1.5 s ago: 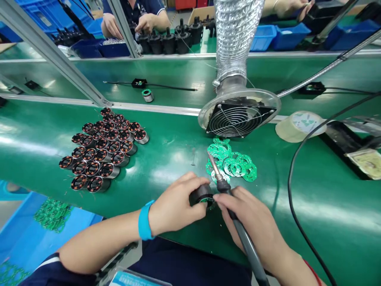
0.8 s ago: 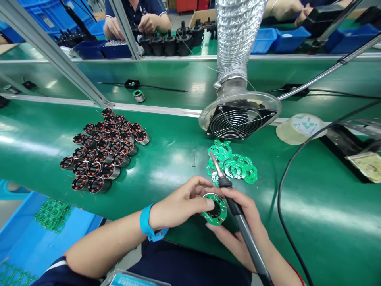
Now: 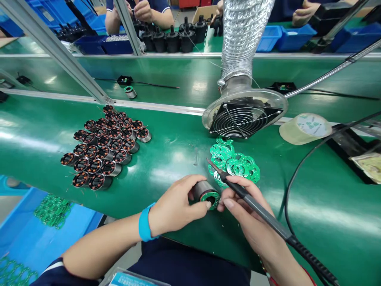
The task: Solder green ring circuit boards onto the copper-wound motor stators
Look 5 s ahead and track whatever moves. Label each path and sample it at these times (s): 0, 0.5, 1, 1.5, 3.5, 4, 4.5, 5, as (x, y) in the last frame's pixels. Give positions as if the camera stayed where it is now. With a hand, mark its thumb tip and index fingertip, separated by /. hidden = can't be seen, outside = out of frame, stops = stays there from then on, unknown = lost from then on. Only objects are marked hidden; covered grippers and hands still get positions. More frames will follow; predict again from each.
soldering iron: (253, 204) (249, 212) (251, 215) (243, 219) hidden (230, 191) (232, 182) (227, 185)
motor stator with green ring board: (206, 195) (209, 201) (210, 205) (216, 216) (163, 99) stops
copper-wound motor stator: hidden hidden hidden hidden (177, 167) (192, 184) (198, 182) (194, 179)
left hand: (208, 204)/(210, 188) (214, 208)/(213, 194) (214, 206)/(219, 198) (224, 213)/(218, 214) (176, 174)/(177, 171) (195, 194)/(200, 178) (198, 190)/(207, 176) (197, 189)/(201, 174)
right hand: (223, 196)/(226, 179) (222, 205)/(225, 185) (221, 221)/(230, 191) (213, 225)/(222, 201) unknown

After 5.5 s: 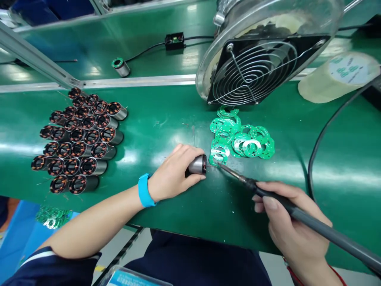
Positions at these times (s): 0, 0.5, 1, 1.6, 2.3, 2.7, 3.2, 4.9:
soldering iron: (286, 207) (279, 203) (280, 206) (277, 206) (273, 201) (255, 184) (224, 180) (254, 187)
copper-wound motor stator: (198, 164) (200, 166) (201, 167) (201, 168) (201, 168) (198, 172) (195, 168) (199, 170)
green ring circuit board: hidden hidden hidden hidden hidden (227, 165) (200, 166) (200, 169)
left hand: (204, 174)/(206, 159) (206, 173)/(209, 158) (207, 175)/(210, 160) (206, 173)/(208, 159) (205, 173)/(209, 159) (212, 185)/(207, 164) (190, 172)/(195, 162) (189, 160)/(188, 162)
right hand: (259, 192)/(255, 185) (259, 193)/(252, 187) (260, 196)/(255, 190) (257, 196)/(252, 189) (251, 194)/(253, 170) (228, 174)/(235, 157) (201, 174)/(198, 152) (234, 186)/(234, 163)

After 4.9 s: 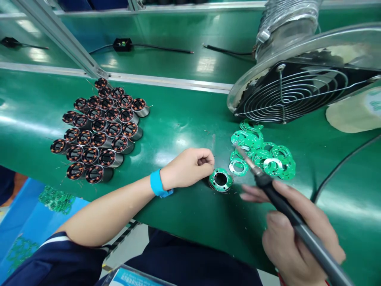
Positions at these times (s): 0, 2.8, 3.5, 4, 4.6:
soldering iron: (286, 211) (281, 208) (264, 199) (243, 212) (236, 210)
green ring circuit board: (221, 180) (227, 178) (234, 179) (224, 186) hidden
left hand: (209, 168)/(209, 171) (212, 171)/(214, 172) (217, 179)/(216, 178) (219, 177)/(220, 181) (218, 177)/(216, 178)
right hand: (260, 205)/(265, 182) (254, 198)/(263, 173) (233, 186)/(245, 162) (223, 196)/(221, 180) (222, 194)/(214, 182)

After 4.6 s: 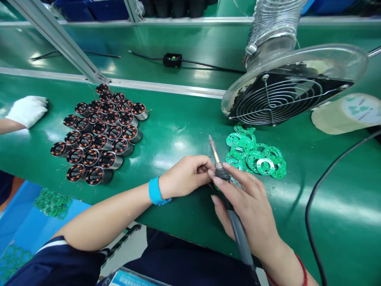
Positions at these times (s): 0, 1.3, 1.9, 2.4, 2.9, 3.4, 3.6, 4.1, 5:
soldering iron: (231, 207) (279, 214) (247, 199) (307, 252) outside outside (310, 246) (351, 223) outside
copper-wound motor stator: (215, 185) (222, 181) (225, 183) (250, 227) hidden hidden hidden hidden hidden
green ring circuit board: hidden (224, 180) (226, 182) (254, 229) hidden hidden hidden hidden hidden
left hand: (215, 176)/(213, 177) (207, 171)/(208, 176) (218, 177)/(218, 173) (238, 212)/(243, 205) (240, 253)/(249, 215) (216, 237)/(275, 238) (229, 214)/(232, 171) (335, 214)/(292, 194) (310, 280)/(278, 209)
right hand: (219, 193)/(210, 180) (261, 214)/(264, 190) (219, 187)/(226, 168) (260, 211)/(271, 211) outside (288, 278)/(270, 219) (253, 221)/(280, 195) (282, 212)/(337, 193) outside/(350, 248)

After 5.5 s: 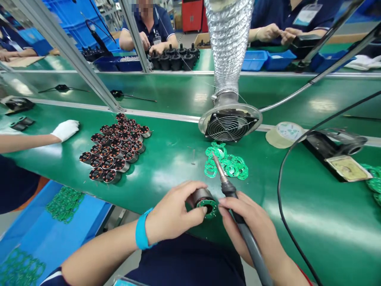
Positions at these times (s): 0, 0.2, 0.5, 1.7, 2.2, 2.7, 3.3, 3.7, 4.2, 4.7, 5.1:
soldering iron: (238, 216) (236, 200) (234, 189) (299, 166) (280, 173) (260, 180) (220, 183) (220, 175) (248, 191) (254, 205) (252, 204)
copper-wound motor stator: (202, 201) (202, 186) (198, 184) (187, 115) (169, 111) stops
green ring circuit board: (207, 208) (204, 191) (201, 186) (188, 113) (169, 110) stops
copper-wound motor stator: hidden hidden hidden hidden hidden (164, 148) (194, 179) (187, 171) (195, 175) (199, 175) (200, 177)
left hand: (206, 210)/(211, 193) (200, 199)/(208, 182) (204, 196)/(209, 183) (187, 122)/(187, 118) (181, 104)/(176, 105) (167, 152)/(167, 151) (198, 189)/(199, 176) (188, 177)/(192, 167) (198, 183)/(200, 170) (204, 181)/(204, 170) (206, 182)/(206, 171)
right hand: (223, 208)/(216, 202) (217, 193)/(215, 179) (212, 189)/(211, 173) (281, 158)/(281, 150) unknown

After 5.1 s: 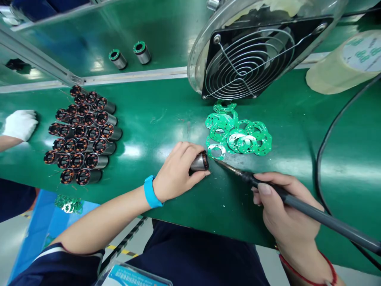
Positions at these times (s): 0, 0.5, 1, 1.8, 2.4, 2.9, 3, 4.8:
soldering iron: (283, 196) (284, 198) (278, 204) (253, 187) (233, 171) (222, 177) (229, 180) (262, 208)
copper-wound motor stator: (199, 162) (201, 164) (201, 163) (199, 162) (204, 168) (205, 171) stops
green ring circuit board: hidden hidden hidden hidden (208, 163) (205, 174) (210, 170) (207, 168)
left hand: (209, 169)/(207, 153) (210, 171)/(209, 155) (210, 169)/(208, 154) (208, 170)/(205, 154) (200, 175)/(204, 161) (197, 171)/(201, 164) (197, 168)/(200, 164) (196, 160)/(195, 162)
right hand: (255, 181)/(253, 177) (255, 182)/(253, 178) (250, 186)/(249, 182) (232, 174)/(231, 159) (215, 163)/(211, 148) (207, 171)/(205, 154) (205, 176)/(207, 156) (247, 203)/(238, 190)

